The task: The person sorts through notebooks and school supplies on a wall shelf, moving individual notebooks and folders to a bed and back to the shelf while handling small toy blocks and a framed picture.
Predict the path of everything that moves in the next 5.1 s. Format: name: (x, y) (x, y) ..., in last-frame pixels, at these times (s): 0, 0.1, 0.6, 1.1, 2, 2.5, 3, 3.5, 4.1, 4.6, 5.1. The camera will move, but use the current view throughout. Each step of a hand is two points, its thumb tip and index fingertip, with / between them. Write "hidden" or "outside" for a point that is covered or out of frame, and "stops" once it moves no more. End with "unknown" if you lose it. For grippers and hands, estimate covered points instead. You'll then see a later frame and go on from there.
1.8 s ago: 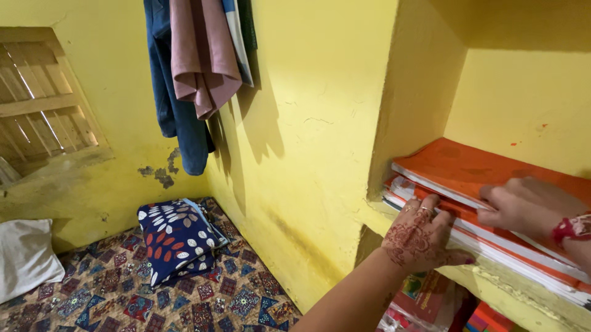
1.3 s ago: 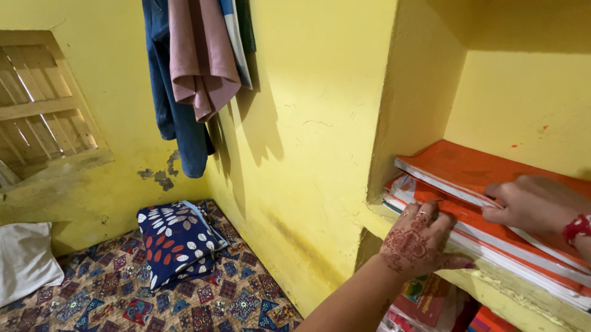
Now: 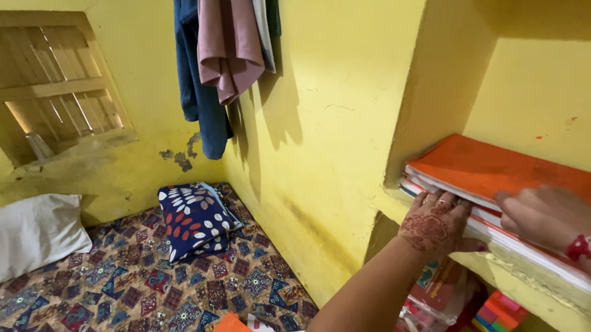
plain orange-covered notebook: (513, 179) (512, 181) (510, 201) (515, 219) (482, 260) outside outside (196, 324) outside outside outside
left hand: (484, 250)/(469, 194) (483, 249)/(467, 196) (451, 206)/(448, 215) (446, 203)/(420, 199) (415, 220)/(389, 209) (351, 240)/(315, 221) (266, 264)/(240, 247) (193, 302)/(172, 296) outside outside outside
right hand: (511, 216)/(517, 215) (507, 219)/(508, 216) (495, 246)/(514, 242) (497, 242)/(494, 242) (527, 272)/(533, 259) (480, 288)/(479, 271) (384, 291)/(385, 268) (280, 296)/(286, 283) outside outside outside

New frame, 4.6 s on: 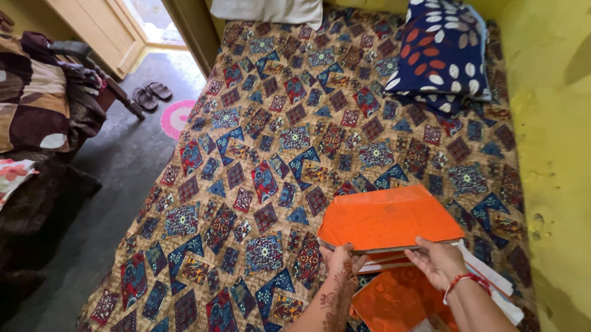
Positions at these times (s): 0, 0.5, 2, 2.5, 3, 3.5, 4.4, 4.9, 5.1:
plain orange-covered notebook: (390, 219) (385, 229) outside stops
right hand: (419, 238)/(420, 236) (409, 250)/(409, 250) unknown

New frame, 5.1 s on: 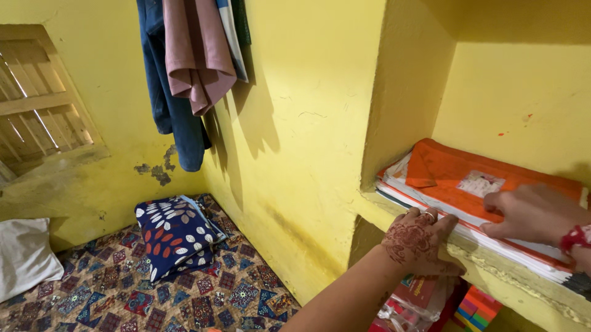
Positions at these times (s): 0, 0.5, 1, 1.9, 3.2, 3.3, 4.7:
orange notebook with pink-white label: (479, 185) (482, 184) (481, 188) (482, 193) (481, 185) (482, 186) (484, 200)
left hand: (461, 278)/(452, 216) (462, 280)/(449, 218) (455, 281)/(443, 218) (456, 280)/(443, 214) (446, 205)/(402, 170) (439, 191)/(399, 170) (435, 192)/(411, 189)
right hand: (491, 228)/(499, 215) (492, 212)/(485, 201) (510, 220)/(498, 209) (481, 230)/(496, 224) (493, 211)/(518, 212) (486, 216)/(508, 213) (470, 252)/(485, 218)

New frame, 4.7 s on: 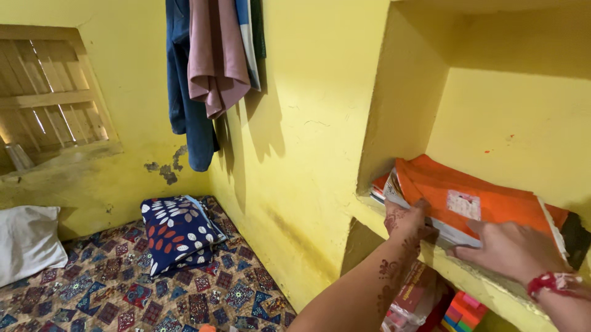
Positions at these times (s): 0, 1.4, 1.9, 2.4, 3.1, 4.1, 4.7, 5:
orange notebook with pink-white label: (469, 207) (391, 220) (264, 249) (199, 315) outside outside stops
left hand: (424, 196)/(404, 194) (308, 204)/(290, 205) (185, 232)/(179, 238) (152, 326)/(145, 329) outside outside (197, 329)/(174, 312) (252, 284)/(239, 261)
right hand: (453, 252)/(469, 223) (472, 229)/(444, 220) (329, 246)/(331, 243) (252, 296)/(255, 293) outside outside (226, 308)/(229, 298) (279, 266)/(284, 257)

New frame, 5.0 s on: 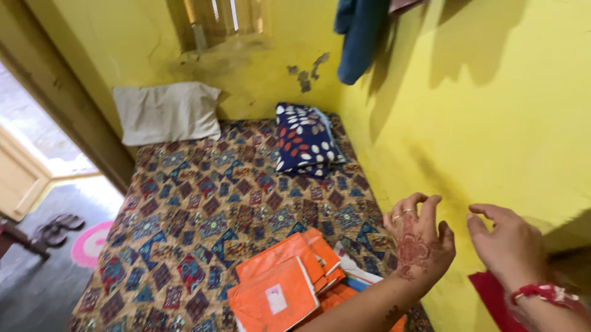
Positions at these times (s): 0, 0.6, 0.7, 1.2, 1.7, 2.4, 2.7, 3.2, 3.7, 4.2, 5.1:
left hand: (444, 228)/(436, 198) outside outside outside outside outside outside outside outside outside outside
right hand: (472, 219)/(474, 211) outside outside outside outside outside outside outside outside outside outside

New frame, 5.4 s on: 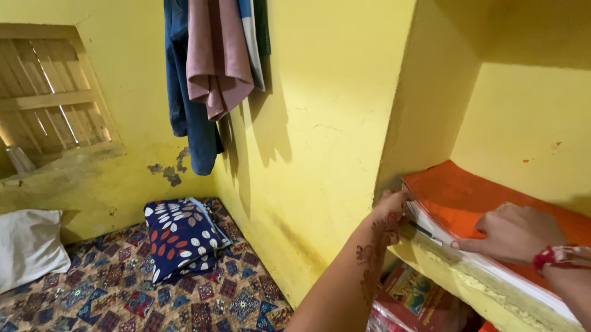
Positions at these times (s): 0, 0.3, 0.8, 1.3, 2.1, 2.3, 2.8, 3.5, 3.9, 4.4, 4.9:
orange notebook with yellow picture label: (494, 207) (505, 205) (509, 207) (513, 206) (511, 208) (511, 207) (510, 210) (520, 219) (518, 227) (514, 237) (509, 233)
left hand: (414, 194)/(406, 196) (416, 177)/(405, 187) (400, 174)/(407, 203) (409, 166)/(406, 192) (397, 157)/(393, 177) (393, 156)/(389, 176) (391, 155)/(394, 169) (391, 169)/(390, 187) (407, 185)/(396, 201) (420, 234)/(400, 220) (568, 307)/(545, 259)
right hand: (456, 248)/(494, 247) (436, 220)/(454, 219) (460, 208)/(474, 220) (434, 227)/(469, 230) (431, 223)/(454, 223) (431, 220)/(455, 222) (428, 219)/(452, 225) (448, 221)/(475, 229) (441, 253)/(478, 258) (498, 264)/(516, 263) (579, 284)/outside

